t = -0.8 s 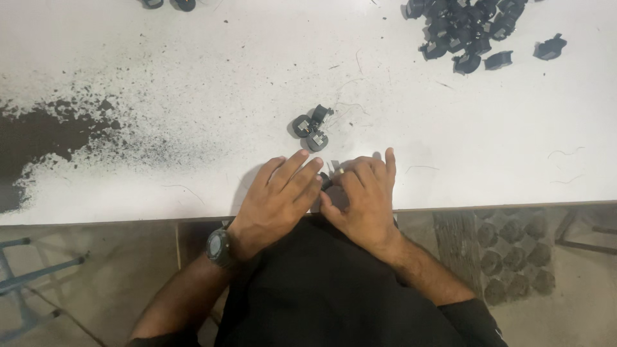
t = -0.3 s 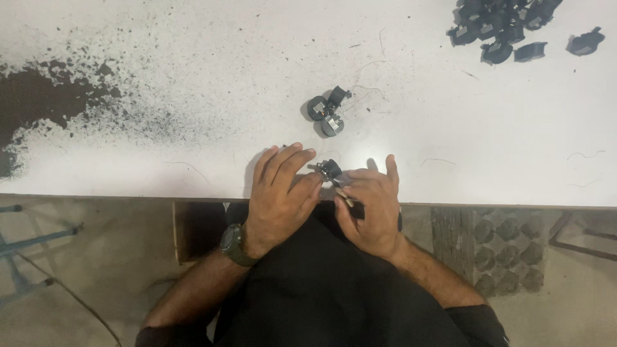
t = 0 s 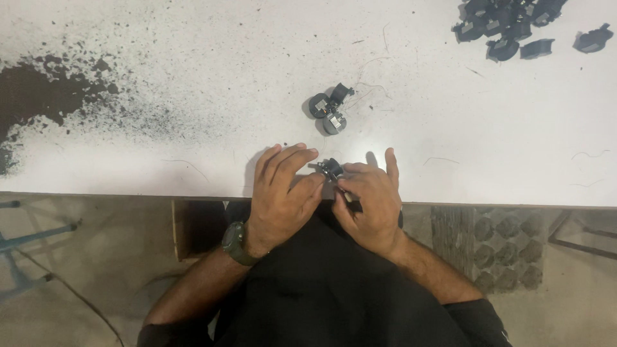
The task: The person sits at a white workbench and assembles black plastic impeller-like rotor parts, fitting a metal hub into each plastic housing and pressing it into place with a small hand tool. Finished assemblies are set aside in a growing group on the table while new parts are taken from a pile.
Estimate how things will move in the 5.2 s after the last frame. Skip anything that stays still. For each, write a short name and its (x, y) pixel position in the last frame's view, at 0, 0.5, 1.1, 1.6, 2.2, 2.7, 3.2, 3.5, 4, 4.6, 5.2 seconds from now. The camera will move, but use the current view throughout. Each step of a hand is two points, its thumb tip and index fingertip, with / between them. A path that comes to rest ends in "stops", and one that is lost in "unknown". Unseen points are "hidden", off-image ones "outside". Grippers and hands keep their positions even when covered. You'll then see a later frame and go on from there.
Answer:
small metal hand tool: (345, 196) (341, 199) (335, 194) (356, 161) (342, 160) (344, 162) (352, 161) (344, 207) (346, 204) (364, 146) (349, 161)
black plastic rotor part: (330, 170) (329, 172) (326, 173) (327, 168) (326, 175) (326, 177) (330, 176) (333, 179) (337, 180) hidden hidden
black plastic rotor part: (335, 123) (335, 123) (335, 123) (335, 123) (335, 123) (335, 123) (335, 123) (335, 123) (335, 123) (332, 146) (334, 177)
left hand: (319, 185)/(318, 178) (322, 183)/(320, 177) (317, 184)/(318, 178) (317, 178)/(313, 163) (308, 183)/(308, 179) (318, 190)/(320, 181) (315, 184)/(309, 181) (320, 187)/(313, 184) (327, 188)/(320, 184) (335, 158)/(319, 138) (324, 190)/(323, 180)
right hand: (338, 190)/(342, 183) (334, 194)/(339, 188) (333, 193)/(334, 194) (344, 188)/(347, 169) (327, 188)/(339, 171) (328, 192)/(337, 170) (337, 192)/(344, 173) (335, 203)/(342, 195) (342, 196)/(344, 189) (350, 181)/(352, 158) (329, 192)/(341, 171)

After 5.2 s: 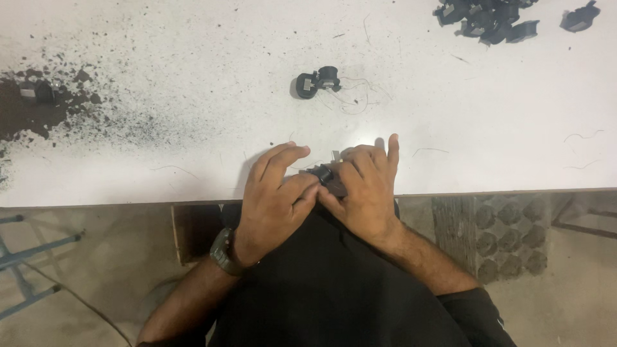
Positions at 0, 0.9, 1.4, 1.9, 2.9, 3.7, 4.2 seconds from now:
small metal hand tool: (339, 157) (338, 205) (337, 207) (337, 209) (336, 162) (338, 164) (337, 206)
left hand: (316, 187)/(314, 178) (312, 190)/(309, 188) (310, 188)/(309, 184) (312, 189)/(312, 183) (311, 182)/(311, 176) (303, 184)/(299, 182) (313, 188)/(309, 187)
right hand: (321, 189)/(332, 167) (330, 198)/(334, 195) (329, 200)/(333, 199) (330, 200)/(331, 199) (320, 191)/(330, 174) (324, 193)/(331, 173) (331, 202)/(336, 196)

